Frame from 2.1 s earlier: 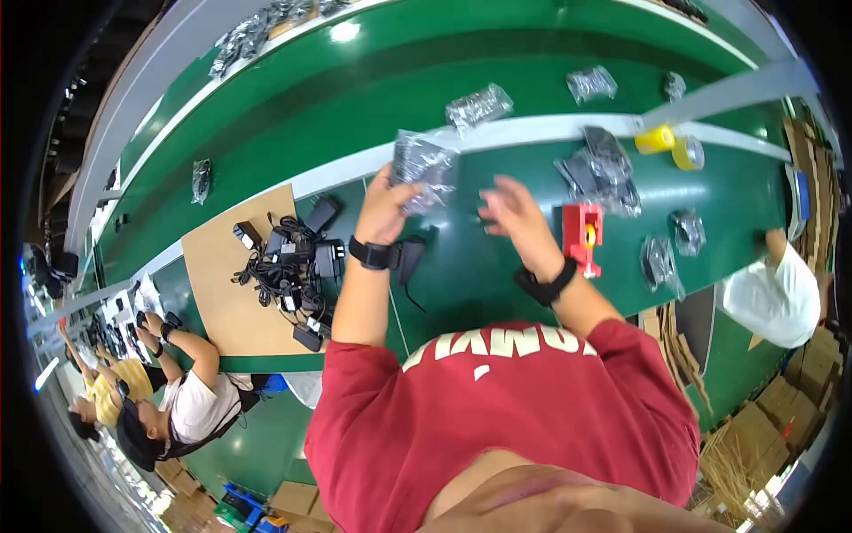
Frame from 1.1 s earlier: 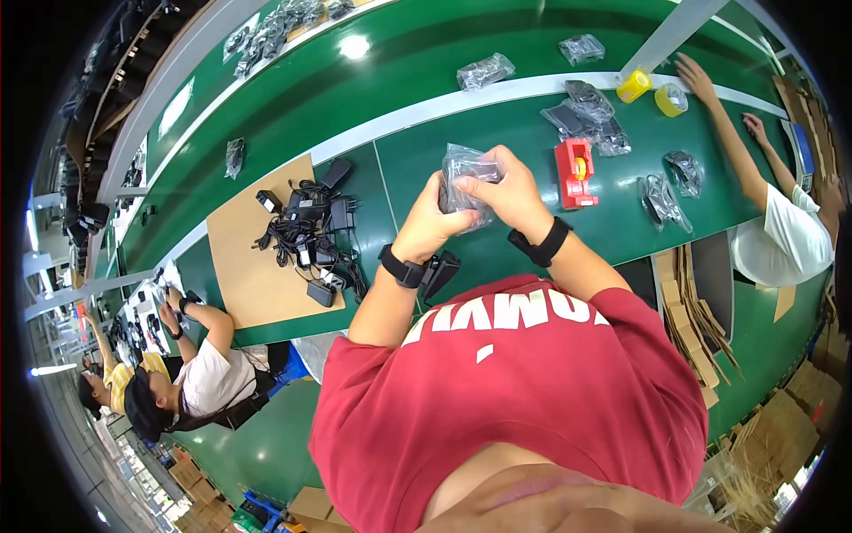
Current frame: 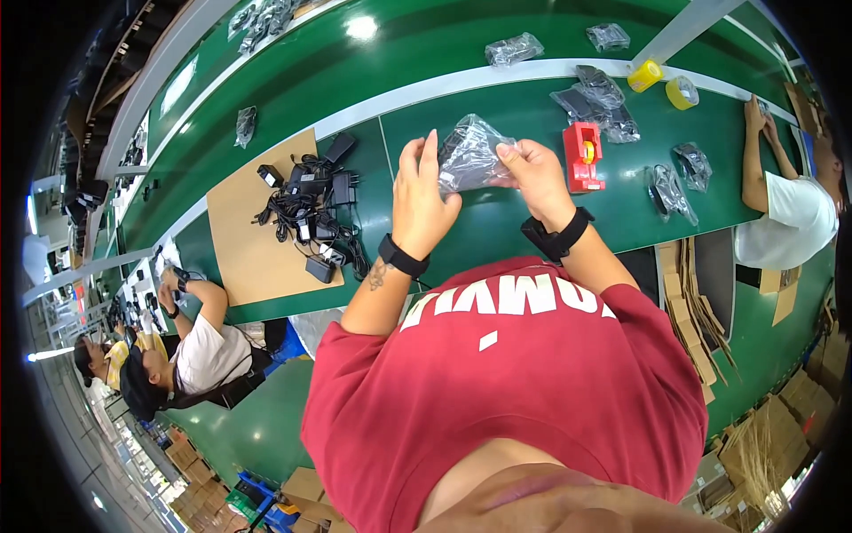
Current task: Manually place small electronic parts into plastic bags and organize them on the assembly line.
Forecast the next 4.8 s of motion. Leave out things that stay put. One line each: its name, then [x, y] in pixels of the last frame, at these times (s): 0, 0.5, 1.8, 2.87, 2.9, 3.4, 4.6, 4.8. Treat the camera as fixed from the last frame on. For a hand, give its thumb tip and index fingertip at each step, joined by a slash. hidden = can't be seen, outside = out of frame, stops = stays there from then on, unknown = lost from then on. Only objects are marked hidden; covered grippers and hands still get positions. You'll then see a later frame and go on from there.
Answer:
black power adapter in clear plastic bag: [473, 156] [478, 162] [495, 186] [502, 186] [502, 188] [495, 198] [422, 34] [422, 34]
black power adapter in clear plastic bag: [245, 127] [245, 127] [245, 127] [245, 127] [245, 127] [245, 127] [290, 86] [295, 76]
left hand: [451, 194]/[428, 136] [476, 195]/[451, 135] [500, 212]/[489, 176] [503, 213]/[476, 173] [503, 215]/[477, 175] [492, 217]/[503, 210] [304, 104]/[291, 95] [311, 89]/[300, 88]
right hand: [500, 145]/[499, 160] [504, 152]/[501, 169] [600, 173]/[611, 178] [510, 200]/[517, 200] [510, 202]/[518, 200] [500, 204]/[527, 193] [516, 204]/[521, 208] [508, 205]/[515, 209]

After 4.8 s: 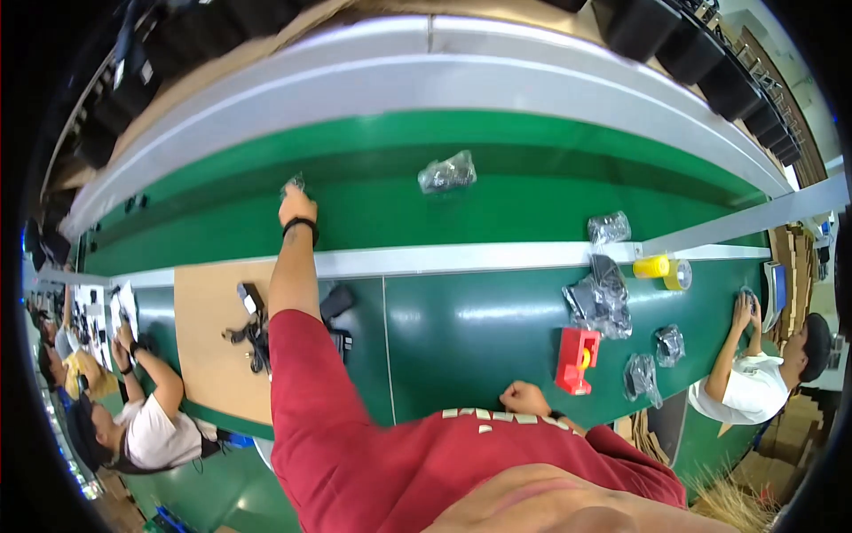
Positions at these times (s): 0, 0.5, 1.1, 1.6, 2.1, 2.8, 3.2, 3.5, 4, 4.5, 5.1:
black power adapter in clear plastic bag: [294, 187] [453, 402] [431, 500] [483, 477] [486, 466] [482, 442] [478, 446] [486, 470] [476, 470] [504, 402] [534, 191]
black power adapter in clear plastic bag: [642, 378] [642, 378] [642, 378] [642, 378] [642, 378] [642, 378] [642, 378] [642, 378] [642, 378] [642, 378] [651, 356]
left hand: [307, 199]/[295, 192] [436, 406]/[427, 349] [452, 479]/[432, 428] [484, 464]/[482, 427] [492, 462]/[482, 419] [488, 447]/[467, 410] [485, 446]/[456, 419] [491, 469]/[493, 438] [463, 468]/[485, 469] [505, 421]/[485, 376] [539, 270]/[518, 238]
right hand: [502, 397]/[506, 400] [480, 371]/[479, 367] [452, 459]/[464, 461] [543, 398]/[554, 388] [591, 376]/[597, 377] [539, 432]/[537, 432] [491, 440]/[499, 435] [490, 459]/[490, 446] [484, 457]/[510, 447] [500, 405]/[511, 377] [678, 367]/[677, 367]

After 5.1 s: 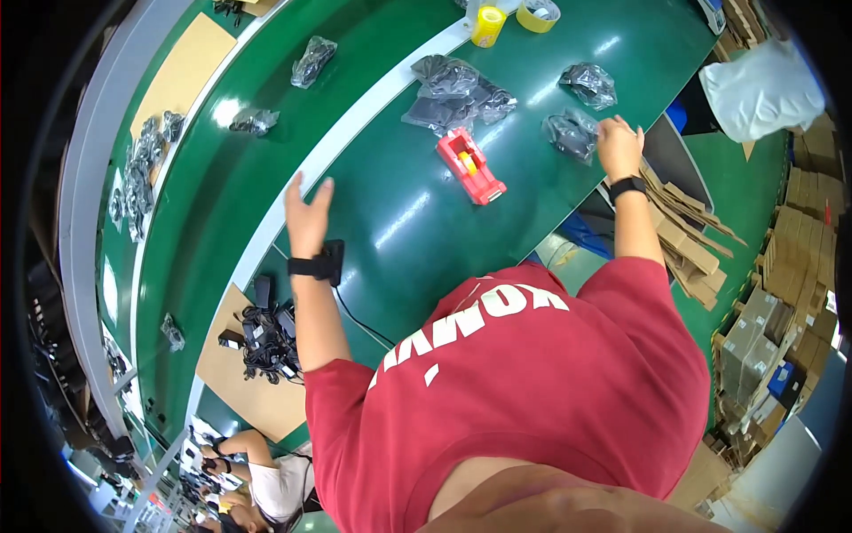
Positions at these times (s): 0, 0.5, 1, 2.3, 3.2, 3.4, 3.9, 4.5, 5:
black power adapter in clear plastic bag: [572, 135] [479, 259] [430, 252] [461, 325] [418, 281] [419, 275] [415, 278] [410, 275] [430, 286]
left hand: [326, 182]/[298, 174] [446, 276]/[458, 266] [408, 333]/[410, 303] [451, 377]/[435, 312] [436, 330]/[420, 288] [433, 325]/[403, 286] [428, 329]/[400, 292] [424, 325]/[374, 305] [433, 346]/[424, 311]
right hand: [599, 129]/[601, 129] [490, 242]/[470, 203] [433, 297]/[426, 292] [481, 381]/[475, 376] [491, 197]/[496, 185] [481, 190]/[496, 178] [498, 222]/[502, 226] [424, 330]/[428, 325] [425, 329]/[431, 308]

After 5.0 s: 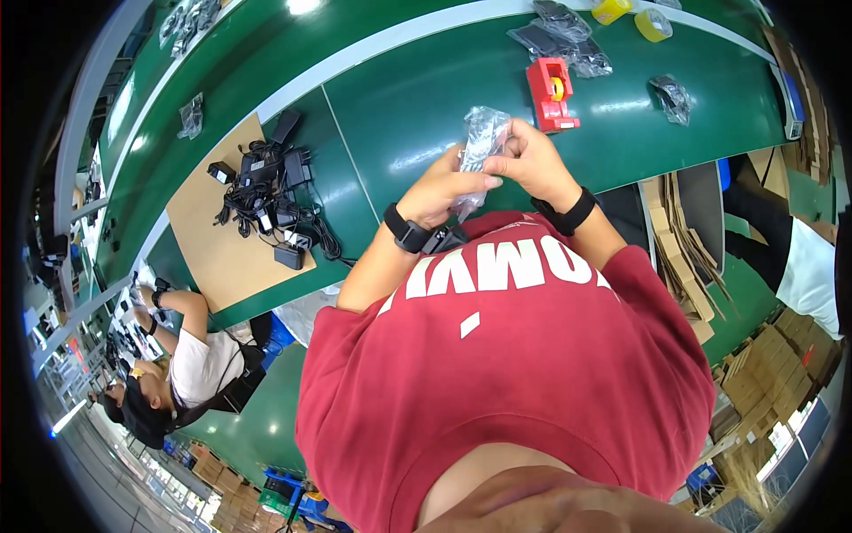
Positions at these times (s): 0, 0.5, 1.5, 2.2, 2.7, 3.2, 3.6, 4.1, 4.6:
black power adapter in clear plastic bag: [481, 153] [474, 164] [629, 114] [640, 103] stops
black power adapter in clear plastic bag: [562, 21] [562, 21] [562, 21] outside [497, 89] [478, 111] [489, 113] [479, 94] [470, 87]
left hand: [488, 175]/[485, 147] [462, 186]/[493, 184] [551, 108]/[531, 62] [501, 80]/[485, 53] [509, 99]/[495, 67] [473, 121]/[445, 101] [474, 144]/[460, 119] [479, 134]/[452, 124] [477, 125]/[457, 110]
right hand: [483, 160]/[495, 147] [489, 181]/[517, 149] [638, 100]/[646, 97] [557, 2]/outside [526, 95]/[520, 31] [488, 135]/[478, 116] [515, 119]/[500, 120] [503, 106]/[491, 113] [483, 113]/[476, 97]

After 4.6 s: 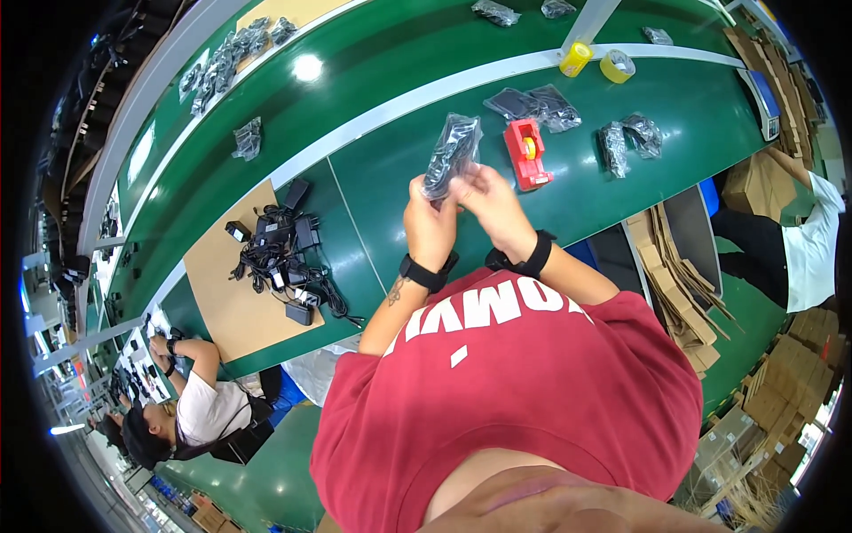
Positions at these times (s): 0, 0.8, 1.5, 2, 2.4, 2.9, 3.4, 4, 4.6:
black power adapter in clear plastic bag: [451, 157] [460, 260] [449, 222] [450, 225] [467, 212] [465, 210] [473, 235] [452, 224] [450, 235]
left hand: [454, 190]/[438, 178] [444, 224]/[490, 245] [462, 225]/[464, 212] [466, 225]/[463, 213] [474, 226]/[447, 190] [468, 225]/[436, 192] [472, 240]/[484, 226] [458, 222]/[464, 204] [446, 223]/[471, 211]
right hand: [454, 179]/[451, 166] [496, 248]/[471, 240] [539, 164]/[554, 153] [546, 178]/[546, 188] [509, 207]/[509, 213] [466, 222]/[482, 226] [473, 228]/[494, 217] [476, 200]/[481, 201] [461, 221]/[476, 217]

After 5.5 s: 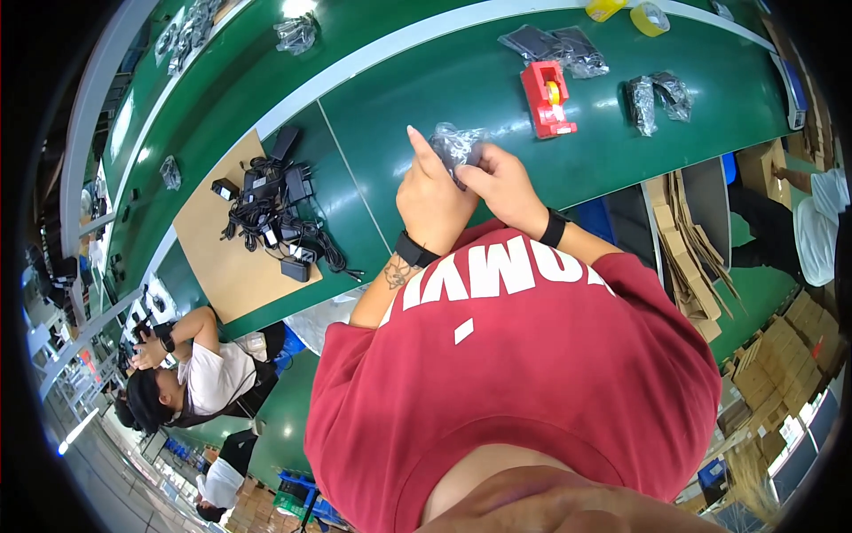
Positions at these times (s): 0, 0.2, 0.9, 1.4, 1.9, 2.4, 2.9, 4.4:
black power adapter in clear plastic bag: [457, 151] [464, 138] [602, 115] stops
black power adapter in clear plastic bag: [582, 53] [582, 53] [582, 53] [582, 39] [440, 123] [447, 184] [457, 177] [467, 184]
left hand: [465, 171]/[413, 130] [471, 155]/[437, 113] [493, 152]/[478, 104] [489, 140]/[476, 107] [450, 125]/[447, 103] [441, 188]/[430, 153] [461, 181]/[415, 142] [478, 197]/[443, 148]
right hand: [459, 170]/[459, 162] [470, 154]/[467, 150] [644, 75]/[658, 68] [584, 36]/[596, 42] [474, 145]/[484, 108] [459, 160]/[464, 153] [463, 150]/[475, 153] [563, 157]/[566, 164]

